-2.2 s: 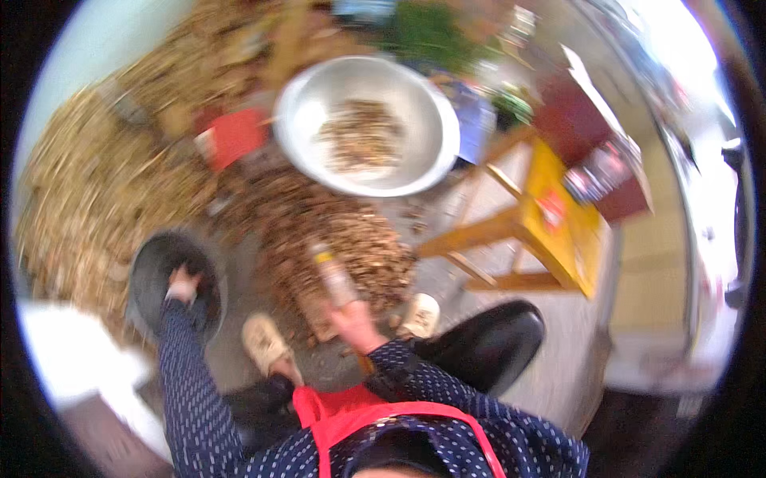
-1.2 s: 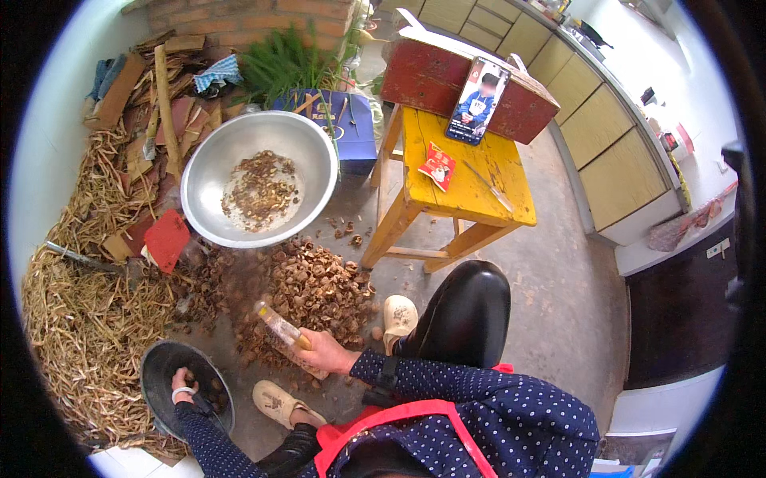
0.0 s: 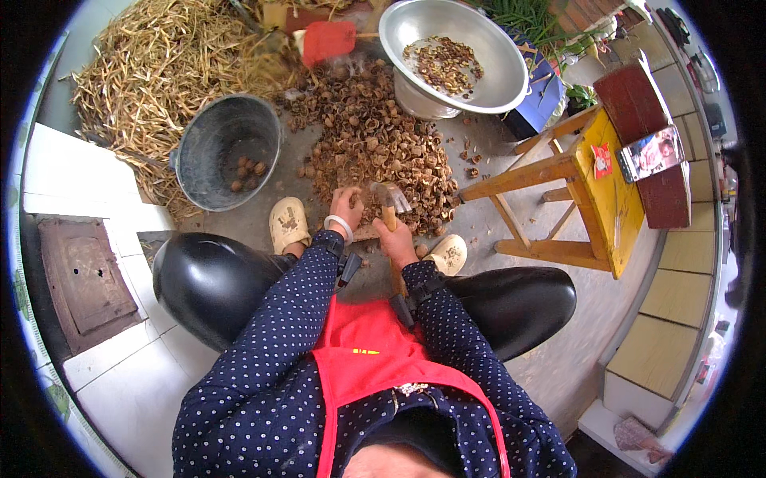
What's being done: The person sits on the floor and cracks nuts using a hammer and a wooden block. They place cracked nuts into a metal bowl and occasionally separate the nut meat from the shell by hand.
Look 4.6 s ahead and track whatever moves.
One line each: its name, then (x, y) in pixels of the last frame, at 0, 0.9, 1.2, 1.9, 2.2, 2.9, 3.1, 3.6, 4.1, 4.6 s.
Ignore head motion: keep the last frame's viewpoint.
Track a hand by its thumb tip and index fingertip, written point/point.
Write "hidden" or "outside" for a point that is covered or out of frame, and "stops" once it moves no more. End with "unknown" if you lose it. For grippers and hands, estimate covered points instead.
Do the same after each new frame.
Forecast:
claw hammer with wooden handle: (389, 212) (374, 208) (370, 213) (375, 211) (383, 206) (385, 205) (386, 204) (390, 203) (383, 205) (374, 207)

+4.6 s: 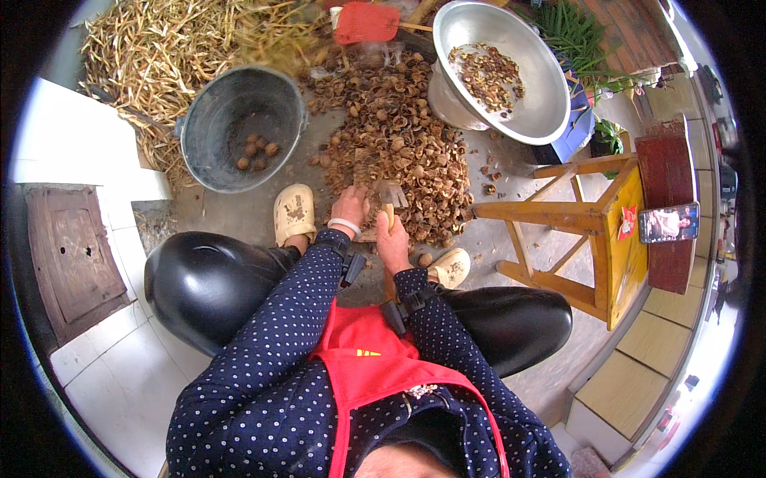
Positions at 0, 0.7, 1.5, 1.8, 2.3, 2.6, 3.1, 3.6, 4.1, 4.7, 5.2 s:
claw hammer with wooden handle: (389, 209) (382, 212) (422, 204) (412, 206) (396, 213) (383, 215) (386, 215) (394, 209) (394, 210) (402, 208) (401, 210)
handful of brown walnuts: (364, 197) (363, 198) (409, 200) (355, 184) (368, 199) stops
left hand: (365, 201)/(363, 189) (366, 201)/(362, 192) (408, 206)/(407, 191) (363, 183)/(356, 178) (370, 209)/(361, 194) (370, 206)/(361, 193) (371, 204)/(360, 190) (374, 202)/(359, 191) (373, 205)/(359, 192) (371, 205)/(360, 185) (369, 210)/(360, 203)
right hand: (380, 214)/(384, 222) (375, 215)/(382, 223) (412, 206)/(411, 208) (402, 209)/(401, 212) (387, 216)/(391, 223) (376, 220)/(384, 224) (379, 219)/(387, 226) (385, 215)/(389, 217) (381, 218)/(386, 220) (392, 211)/(395, 218) (392, 212)/(394, 217)

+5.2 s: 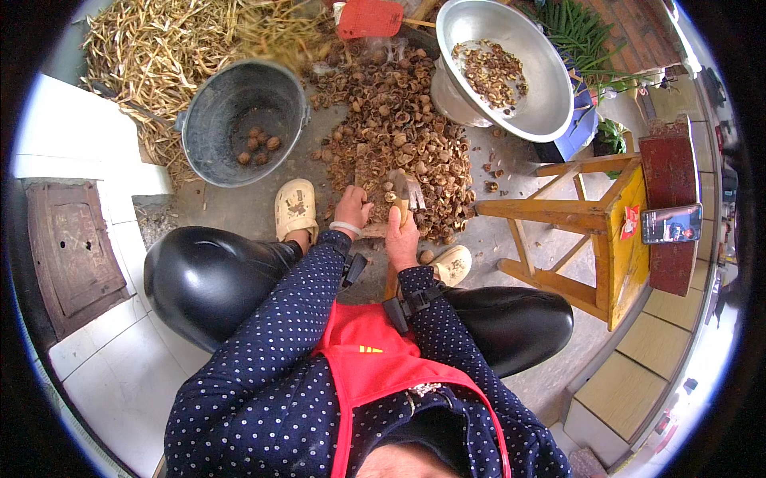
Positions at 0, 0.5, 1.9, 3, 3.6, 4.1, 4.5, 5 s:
claw hammer with wooden handle: (402, 206) (401, 206) (396, 208) (383, 208) (391, 206) (403, 203) stops
left hand: (370, 206)/(362, 199) (373, 205)/(363, 197) (374, 190)/(366, 175) (368, 197)/(362, 187) (369, 199)/(361, 185) (372, 200)/(362, 182) (365, 198)/(359, 189) (361, 198)/(355, 191)
right hand: (393, 208)/(395, 213) (393, 208)/(394, 214) (385, 208)/(388, 216) (373, 214)/(382, 217) (378, 210)/(385, 214) (393, 205)/(396, 211) stops

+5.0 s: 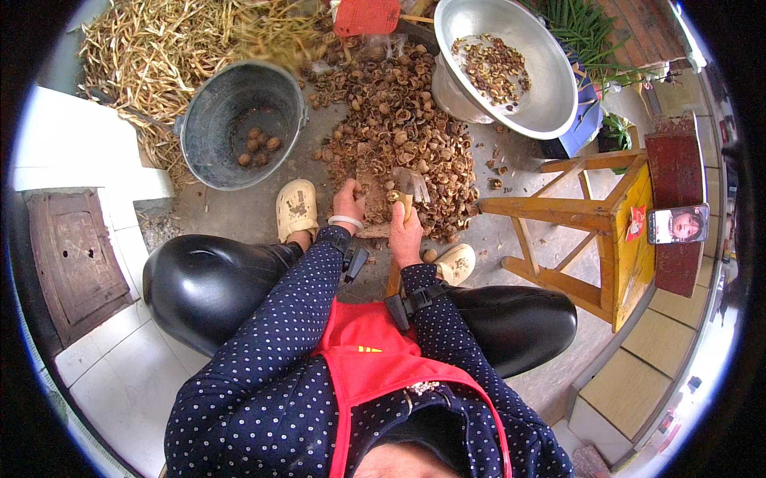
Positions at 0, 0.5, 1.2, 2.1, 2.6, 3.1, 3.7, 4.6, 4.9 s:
claw hammer with wooden handle: (407, 201) (419, 197) (403, 200) (407, 196) (397, 207) (387, 208) (397, 207) stops
handful of brown walnuts: hidden hidden hidden (351, 115) (368, 192) (369, 192) (370, 189) stops
left hand: (363, 197)/(357, 190) (365, 100)/(328, 82) (264, 149)/(260, 142) (333, 84)/(344, 85) (369, 199)/(361, 186) (373, 200)/(366, 185) (371, 199)/(365, 184) (376, 197)/(368, 182) (378, 198)/(370, 183)
right hand: (397, 203)/(398, 212) (405, 201)/(403, 209) (391, 201)/(394, 207) (396, 195)/(395, 202) (390, 211)/(396, 216) (381, 213)/(389, 215) (388, 213)/(394, 217) stops

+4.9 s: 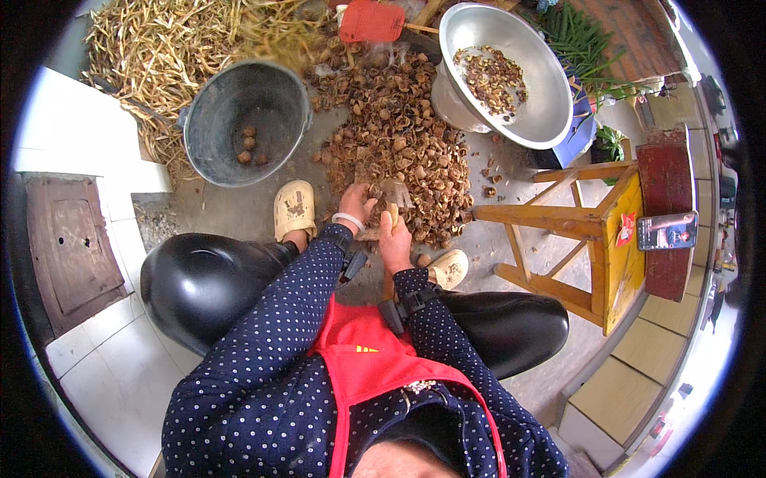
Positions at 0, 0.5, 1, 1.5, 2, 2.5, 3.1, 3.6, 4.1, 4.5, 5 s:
claw hammer with wooden handle: (393, 209) (412, 206) (424, 204) (384, 211) (388, 211) (390, 211) (399, 207) (393, 206) (403, 199) stops
handful of brown walnuts: (372, 192) (372, 193) (389, 183) (366, 198) (366, 194) (368, 197) (366, 197) (365, 195) (380, 201) (381, 201) (372, 199)
left hand: (375, 202)/(367, 187) (377, 198)/(371, 185) (400, 185)/(391, 175) (369, 208)/(364, 187) (371, 206)/(358, 180) (372, 206)/(364, 185) (371, 206)/(362, 186) (375, 205)/(358, 190) (381, 214)/(377, 197) (383, 203)/(381, 201) (378, 189)/(379, 191)
right hand: (384, 213)/(389, 215) (400, 209)/(398, 211) (410, 208)/(408, 207) (378, 217)/(382, 224) (379, 216)/(386, 219) (383, 215)/(385, 220) (391, 210)/(390, 215) (384, 213)/(388, 213) (388, 207)/(393, 210) stops

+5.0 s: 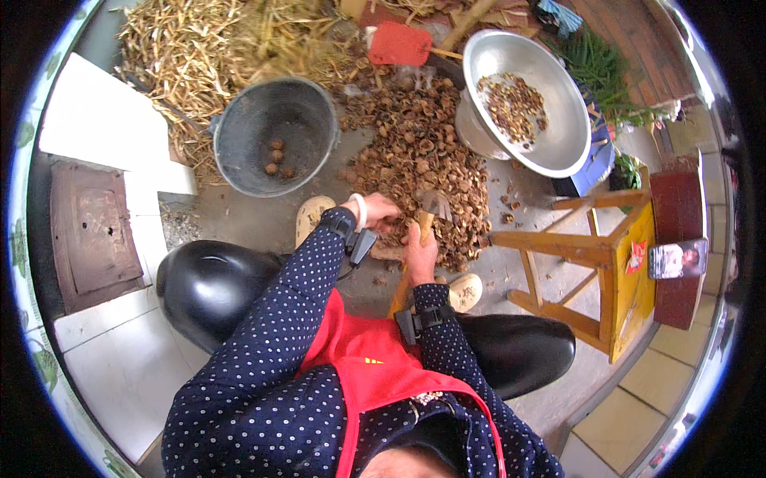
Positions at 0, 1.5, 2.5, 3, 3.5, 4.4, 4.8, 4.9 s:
claw hammer with wooden handle: (426, 220) (430, 220) (410, 230) (406, 237) (412, 234) (405, 233) (417, 231) (418, 232)
handful of brown walnuts: (275, 155) (397, 157) (381, 212) (384, 218) stops
left hand: (399, 210)/(400, 211) (402, 167)/(400, 160) (389, 218)/(385, 205) (387, 225)/(384, 212) stops
right hand: (412, 226)/(411, 230) (416, 225)/(416, 231) (399, 237)/(402, 236) (396, 241)/(405, 242) (401, 239)/(409, 243) (393, 239)/(402, 242) (405, 236)/(412, 238) (406, 236)/(412, 239)

